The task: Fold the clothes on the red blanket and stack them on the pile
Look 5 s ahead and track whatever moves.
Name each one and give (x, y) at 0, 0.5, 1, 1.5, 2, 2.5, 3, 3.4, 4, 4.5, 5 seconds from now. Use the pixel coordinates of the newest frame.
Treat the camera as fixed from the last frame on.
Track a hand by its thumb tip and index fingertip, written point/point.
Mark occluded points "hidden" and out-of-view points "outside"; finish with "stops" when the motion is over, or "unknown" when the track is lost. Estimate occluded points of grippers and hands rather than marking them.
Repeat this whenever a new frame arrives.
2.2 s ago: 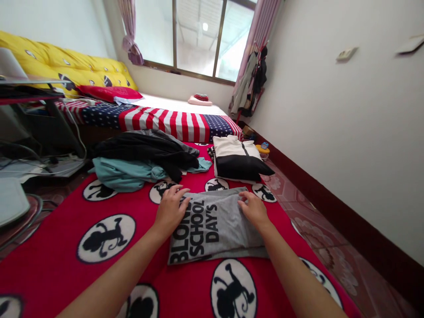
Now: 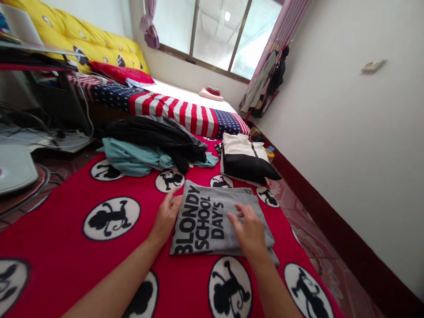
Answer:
gray printed T-shirt: (217, 221) (220, 212) (195, 183) (195, 221) (199, 218) (211, 230) (244, 158) (261, 121) (251, 153) stops
left hand: (183, 196)/(181, 187) (168, 191)/(186, 191) (86, 181)/(111, 172) (125, 181)/(133, 175) (136, 184)/(139, 180) (139, 188)/(140, 183) (141, 188)/(144, 184) (148, 189)/(150, 186) (155, 194)/(159, 192) (155, 196)/(159, 194) (159, 190)/(165, 191)
right hand: (230, 214)/(233, 205) (221, 197)/(220, 192) (248, 187)/(242, 188) (247, 210)/(250, 195) (236, 210)/(246, 203) (248, 224)/(240, 214) unknown

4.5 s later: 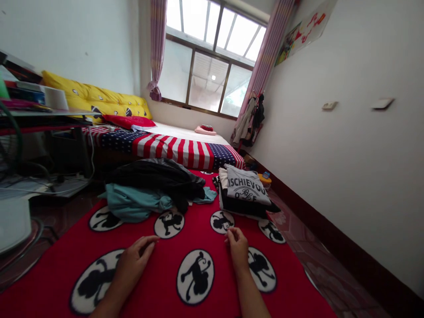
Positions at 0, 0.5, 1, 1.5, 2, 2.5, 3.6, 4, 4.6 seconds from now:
black long-sleeved top: (159, 177) (159, 177) (165, 177) (163, 224) (164, 245) (158, 252) (188, 272) (184, 274) (178, 278)
left hand: (154, 244)/(158, 241) (158, 236)/(164, 237) (139, 183)/(144, 177) (187, 280)/(196, 268) (105, 254)/(115, 231) (95, 268)/(99, 262) (136, 299)/(153, 286) unknown
right hand: (227, 228)/(227, 231) (226, 230)/(226, 231) (226, 230)/(224, 231) (228, 230)/(227, 229) (209, 255)/(207, 251) (192, 296)/(175, 289) (248, 293)/(237, 281) unknown

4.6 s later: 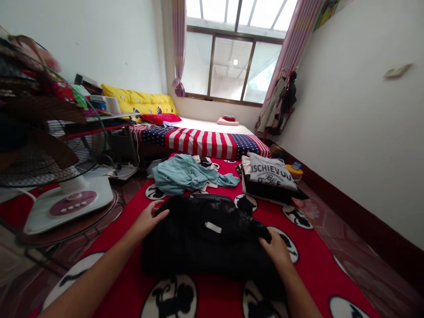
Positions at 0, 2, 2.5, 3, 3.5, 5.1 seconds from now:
black long-sleeved top: (209, 240) (210, 236) (207, 235) (207, 241) (212, 225) (224, 221)
left hand: (171, 209)/(167, 203) (105, 244)/(115, 228) (156, 235)/(151, 225) outside (158, 182)/(162, 178) (167, 223)/(169, 214)
right hand: (262, 234)/(263, 230) (297, 236)/(295, 236) (280, 243)/(291, 236) (281, 243)/(291, 237) (284, 245)/(295, 237) (354, 283)/(328, 260)

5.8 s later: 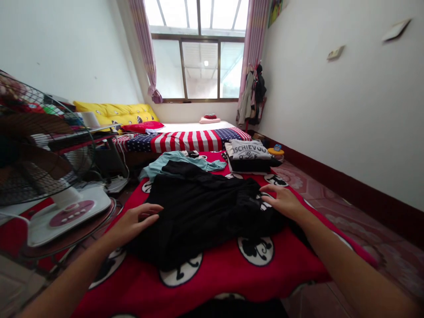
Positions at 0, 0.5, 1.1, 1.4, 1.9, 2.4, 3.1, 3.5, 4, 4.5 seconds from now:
black long-sleeved top: (205, 210) (204, 214) (211, 230) (213, 224) (203, 219) (203, 223) (210, 230) (208, 228) (206, 223) (197, 225)
left hand: (158, 217)/(163, 212) (169, 250)/(175, 257) (173, 193)/(177, 188) (176, 185)/(180, 180) (158, 174)/(155, 172) (188, 197)/(188, 188) (185, 196)/(184, 187) (185, 196)/(184, 187) (183, 196)/(183, 190) (134, 206)/(136, 207)
right hand: (264, 199)/(259, 194) (271, 194)/(275, 202) (254, 191)/(254, 193) (247, 186)/(246, 175) (236, 159)/(238, 160) (220, 205)/(215, 193) (260, 202)/(257, 200) (231, 193)/(229, 183) (223, 183)/(225, 177) (223, 183)/(226, 177)

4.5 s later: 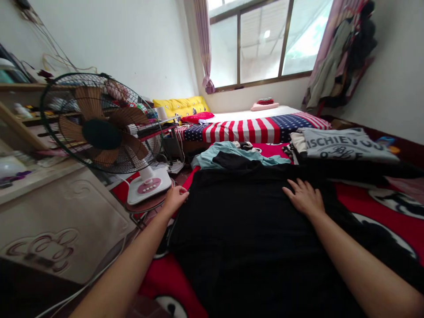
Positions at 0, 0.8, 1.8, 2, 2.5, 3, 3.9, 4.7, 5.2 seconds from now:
black long-sleeved top: (248, 234) (251, 237) (262, 240) (262, 240) (262, 240) (254, 243) hidden (251, 233) (250, 233)
left hand: (188, 193)/(188, 194) (184, 199)/(183, 194) (234, 192)/(235, 181) (231, 195)/(231, 184) (214, 208)/(216, 194) (212, 207)/(215, 197) (216, 214)/(217, 198) (277, 236)/(276, 214) (277, 236)/(276, 215)
right hand: (285, 187)/(289, 180) (285, 187)/(289, 181) (285, 188)/(289, 181) (285, 189)/(289, 181) (302, 211)/(305, 196) outside unknown

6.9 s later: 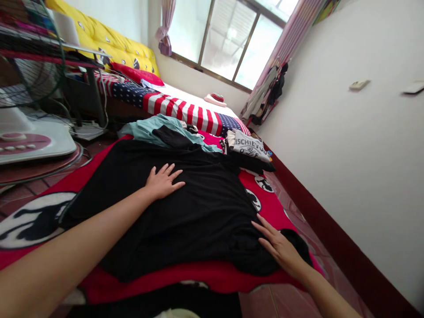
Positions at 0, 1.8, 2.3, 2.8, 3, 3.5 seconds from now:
black long-sleeved top: (182, 203) (182, 186) (180, 186) (180, 183) (177, 182) (172, 180)
left hand: (186, 184)/(183, 172) (105, 175)/(99, 172) (123, 175)/(120, 166) (197, 198)/(201, 192) (215, 194)/(215, 181) (238, 179)/(235, 179)
right hand: (259, 240)/(252, 224) (261, 185)/(261, 183) (237, 184)/(239, 177) (254, 197)/(255, 199) (252, 225)/(252, 209) (252, 217)/(247, 210)

